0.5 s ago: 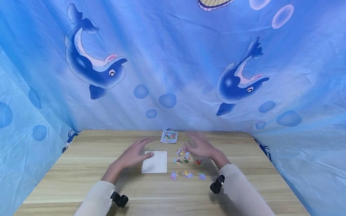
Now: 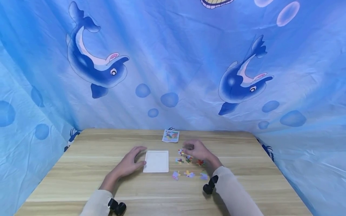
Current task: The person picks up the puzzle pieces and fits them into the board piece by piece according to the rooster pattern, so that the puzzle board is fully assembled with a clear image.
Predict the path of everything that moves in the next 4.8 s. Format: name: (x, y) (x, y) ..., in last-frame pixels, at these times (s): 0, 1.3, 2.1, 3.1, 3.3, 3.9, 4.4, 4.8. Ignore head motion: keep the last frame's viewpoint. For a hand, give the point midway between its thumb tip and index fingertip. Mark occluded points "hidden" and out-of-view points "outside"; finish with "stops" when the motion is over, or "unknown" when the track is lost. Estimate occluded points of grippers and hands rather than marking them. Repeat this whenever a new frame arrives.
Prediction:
puzzle piece with rooster head: (181, 152) (178, 149) (159, 151) (154, 152) stops
right hand: (180, 149) (176, 151) (157, 153) (153, 154) (154, 153) (171, 149) (184, 151) (179, 159)

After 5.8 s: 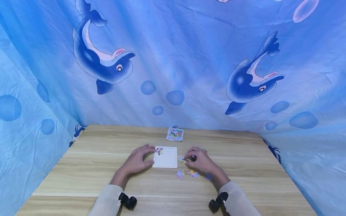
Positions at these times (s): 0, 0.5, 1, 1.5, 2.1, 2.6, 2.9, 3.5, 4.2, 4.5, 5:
puzzle piece with rooster chest: (183, 160) (179, 156) (166, 154) (160, 156) stops
right hand: (182, 163) (177, 158) (164, 154) (158, 158) (157, 158) (156, 158) (156, 158) (161, 153) (181, 169) (181, 175) (179, 178)

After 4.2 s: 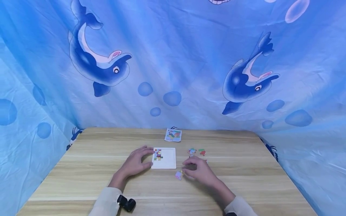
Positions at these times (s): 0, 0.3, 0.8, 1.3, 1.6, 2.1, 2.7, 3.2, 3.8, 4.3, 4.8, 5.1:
purple corner puzzle piece: (179, 175) (179, 175) (179, 174) (179, 175) (176, 170) (165, 158) (157, 161) (157, 163) stops
right hand: (180, 170) (180, 176) (177, 179) (178, 178) (174, 173) (163, 161) (155, 163) (155, 164) (153, 163) (153, 164) (153, 165) (165, 157)

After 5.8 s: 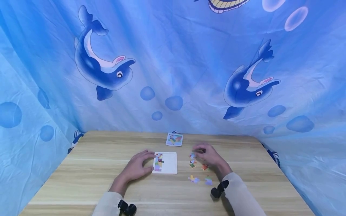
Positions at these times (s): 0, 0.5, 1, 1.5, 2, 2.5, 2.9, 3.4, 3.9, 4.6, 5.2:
light blue edge puzzle piece: (193, 156) (193, 156) (193, 156) (191, 153) (183, 151) (173, 152) (167, 155) stops
right hand: (191, 154) (191, 156) (191, 157) (190, 155) (181, 152) (171, 153) (165, 155) (163, 157) (163, 157) (166, 155) (188, 160)

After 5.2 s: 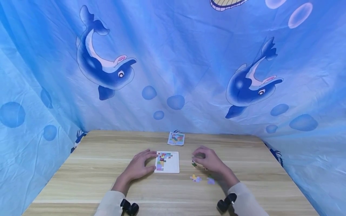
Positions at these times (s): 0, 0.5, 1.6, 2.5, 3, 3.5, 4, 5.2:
puzzle piece with green wing: (195, 163) (195, 163) (195, 164) (182, 158) (170, 159) (167, 160) stops
right hand: (190, 159) (196, 165) (194, 166) (180, 161) (168, 160) (166, 162) (165, 162) (167, 160)

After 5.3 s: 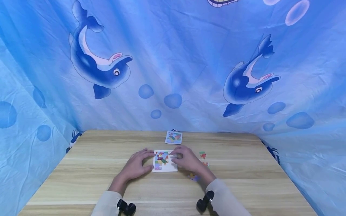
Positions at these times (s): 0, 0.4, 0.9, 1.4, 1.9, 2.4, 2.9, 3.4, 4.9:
yellow and purple puzzle piece: (193, 177) (193, 177) (193, 177) (193, 177) (193, 177) (182, 171) (170, 164) (165, 165) (164, 166)
right hand: (168, 159) (181, 163) (192, 179) (192, 181) (193, 180) (181, 173) (169, 167) (163, 168) (160, 168)

